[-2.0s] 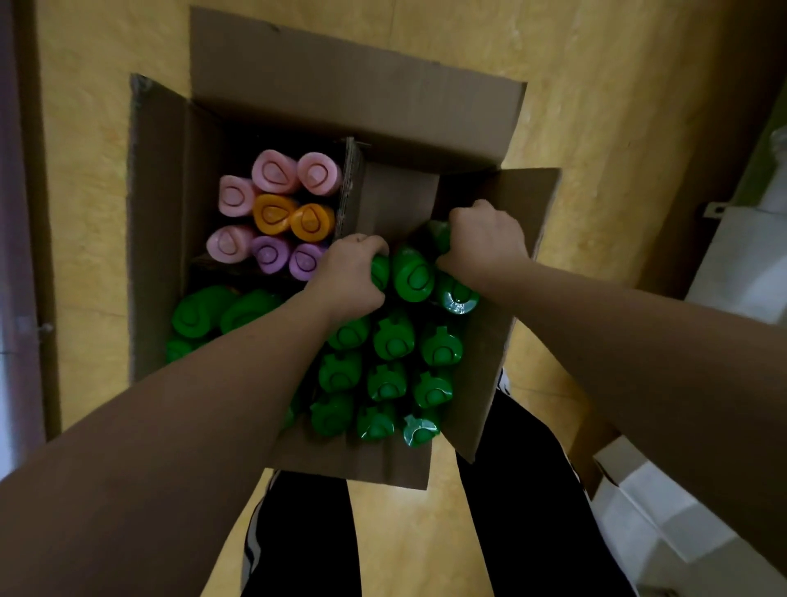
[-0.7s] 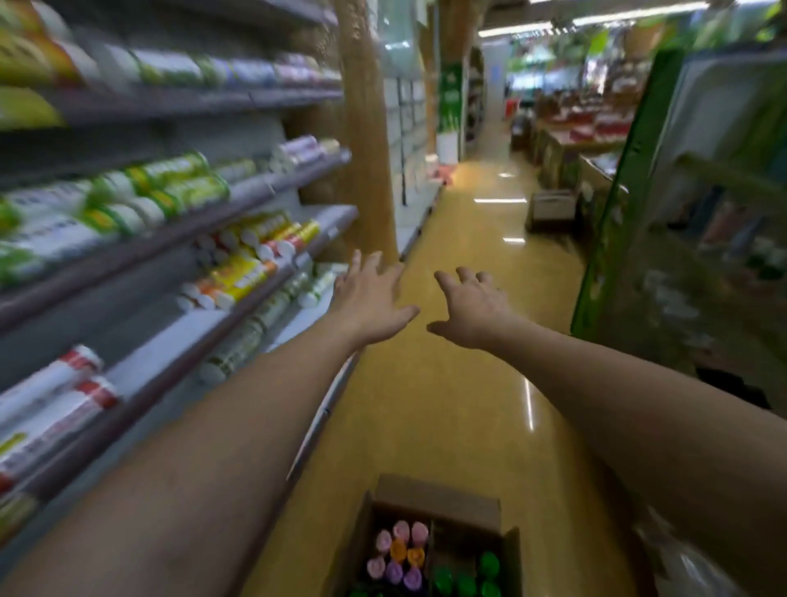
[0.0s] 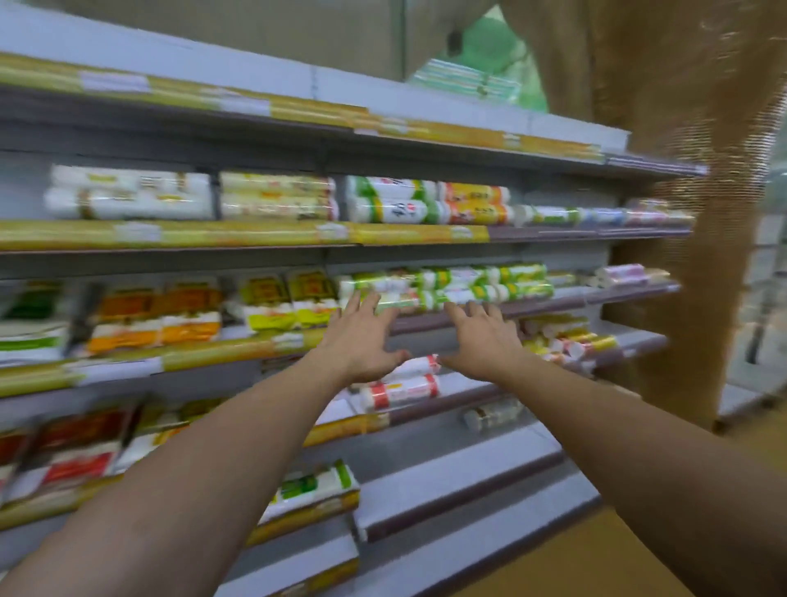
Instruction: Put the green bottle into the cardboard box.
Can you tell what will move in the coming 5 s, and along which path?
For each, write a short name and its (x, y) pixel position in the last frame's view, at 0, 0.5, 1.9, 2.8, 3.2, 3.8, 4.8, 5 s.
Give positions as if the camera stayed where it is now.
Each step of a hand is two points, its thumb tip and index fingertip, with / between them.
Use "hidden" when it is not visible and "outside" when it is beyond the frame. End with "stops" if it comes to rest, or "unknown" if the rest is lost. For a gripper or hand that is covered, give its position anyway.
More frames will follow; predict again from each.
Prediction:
green spray bottle: hidden hidden hidden outside outside (193, 510) (634, 428) (731, 487)
green spray bottle: hidden hidden hidden outside outside (301, 538) (705, 481) outside
left hand: (410, 350)/(398, 303) (147, 385)/(142, 335) outside outside outside (320, 447)/(323, 400) (718, 463)/(721, 426) (766, 527)/(758, 492)
right hand: (433, 357)/(448, 304) (177, 407)/(203, 340) outside outside outside (363, 474)/(378, 429) (740, 493)/(763, 468) (785, 564)/outside

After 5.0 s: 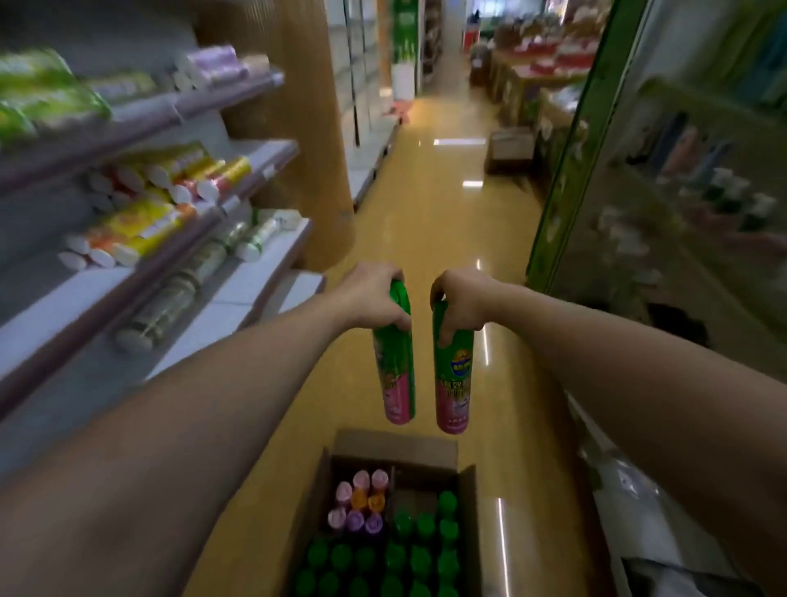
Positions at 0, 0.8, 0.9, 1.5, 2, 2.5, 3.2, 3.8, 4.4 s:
green spray bottle: (395, 353) (415, 461) (412, 472) (413, 496) (407, 491) (386, 462) hidden hidden hidden
green spray bottle: (453, 363) (432, 467) (426, 477) (420, 502) (420, 500) (402, 461) hidden hidden hidden
left hand: (419, 325)/(404, 290) (415, 479)/(411, 463) (413, 489)/(407, 473) (415, 511)/(411, 495) (410, 508)/(405, 480) (370, 364)/(359, 334) (221, 152)/(170, 76) unknown
right hand: (437, 346)/(438, 309) (433, 477)/(431, 463) (428, 485)/(426, 473) (424, 502)/(422, 498) (427, 516)/(417, 489) (384, 377)/(378, 347) (262, 161)/(247, 100) unknown

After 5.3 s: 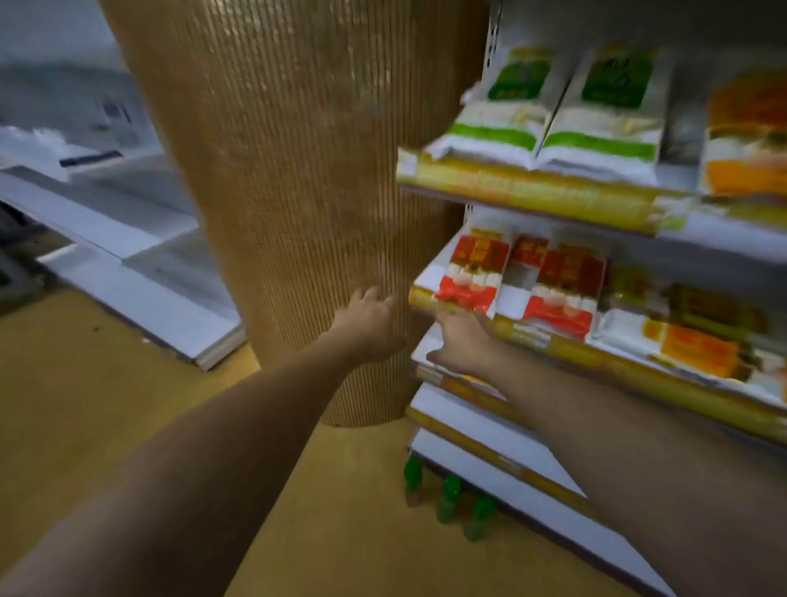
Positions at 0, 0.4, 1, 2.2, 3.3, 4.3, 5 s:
green spray bottle: (449, 497) (449, 497) (456, 489) (571, 462) hidden hidden hidden
green spray bottle: (480, 516) (480, 516) (471, 508) (621, 556) hidden hidden hidden
left hand: (407, 340)/(393, 291) (416, 434)/(411, 400) (456, 505)/(458, 472) (592, 482)/(614, 442) unknown
right hand: (427, 360)/(427, 316) (435, 443)/(444, 422) (462, 509)/(478, 488) (618, 535)/(656, 532) unknown

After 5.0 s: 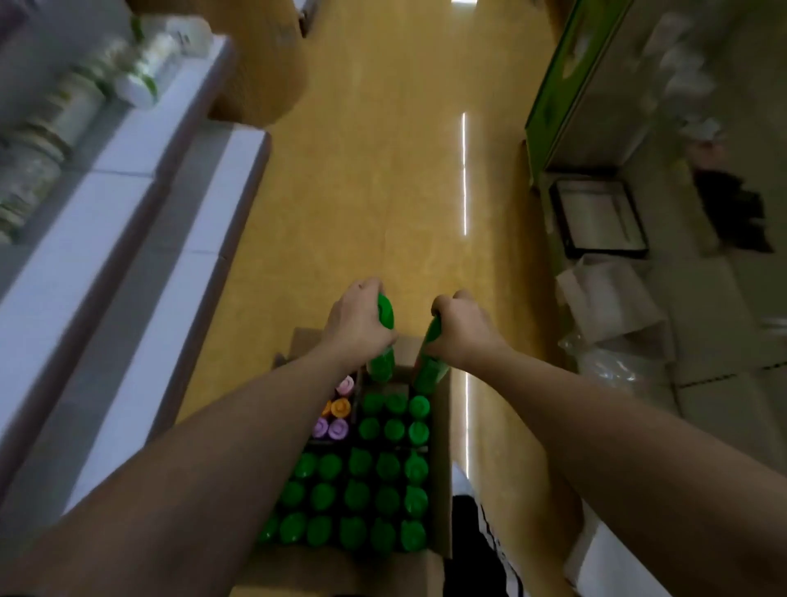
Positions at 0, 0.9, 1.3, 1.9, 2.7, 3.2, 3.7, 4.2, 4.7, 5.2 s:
green spray bottle: (384, 338) (401, 335) (399, 374) (398, 379) stops
green spray bottle: (430, 356) (419, 368) (418, 379) stops
left hand: (398, 332)/(383, 302) (412, 340)/(396, 332) (408, 386)/(401, 367) (404, 390)/(401, 369) (403, 385)/(396, 362) (394, 340)/(382, 291) (279, 136)/outside unknown
right hand: (428, 348)/(436, 317) (425, 376)/(424, 363) (419, 388)/(420, 378) (410, 389)/(415, 365) (414, 390)/(418, 370) (396, 332)/(416, 293) (321, 197)/(343, 10) unknown

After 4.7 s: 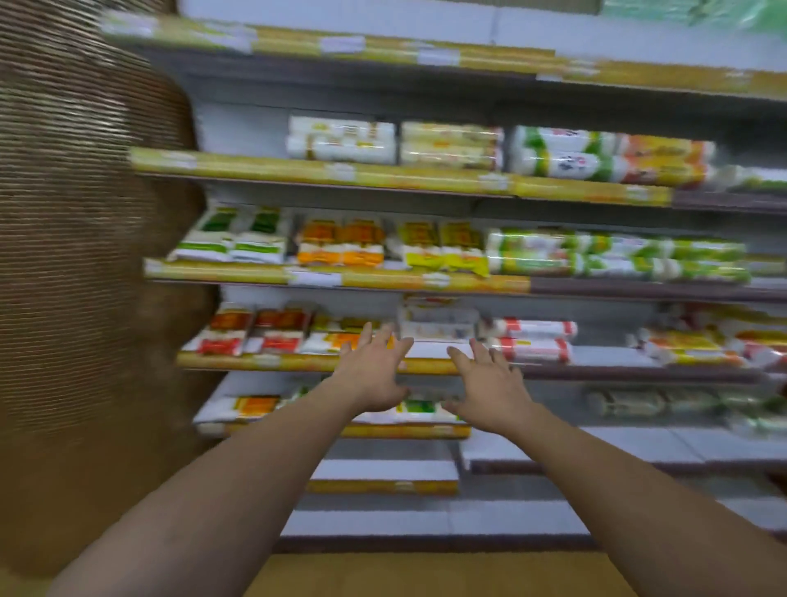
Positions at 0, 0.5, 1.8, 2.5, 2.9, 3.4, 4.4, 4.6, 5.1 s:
green spray bottle: hidden (108, 526) (209, 554) (203, 538) (216, 480) (284, 395) (660, 417) (738, 453) outside
left hand: (414, 385)/(411, 333) (152, 399)/(152, 351) (177, 564)/(166, 545) (170, 534)/(168, 509) (194, 453)/(203, 426) (289, 347)/(302, 310) (618, 354)/(653, 327) (702, 387)/(739, 356) outside
right hand: (441, 400)/(451, 344) (181, 404)/(201, 356) (197, 557)/(206, 528) (192, 531)/(202, 513) (207, 473)/(221, 454) (293, 367)/(322, 342) (640, 346)/(693, 343) (716, 371)/(776, 372) outside

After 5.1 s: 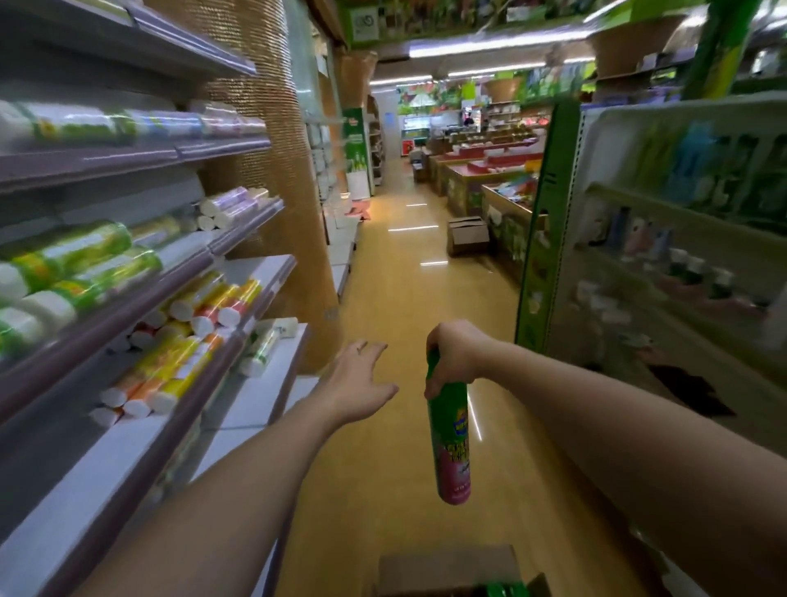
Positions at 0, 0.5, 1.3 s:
green spray bottle: (450, 426) (456, 464) (463, 589)
left hand: (398, 384)/(383, 339) (446, 431)/(446, 405) (435, 592)/(436, 564)
right hand: (422, 397)/(433, 365) (452, 456)/(463, 441) outside/(472, 594)

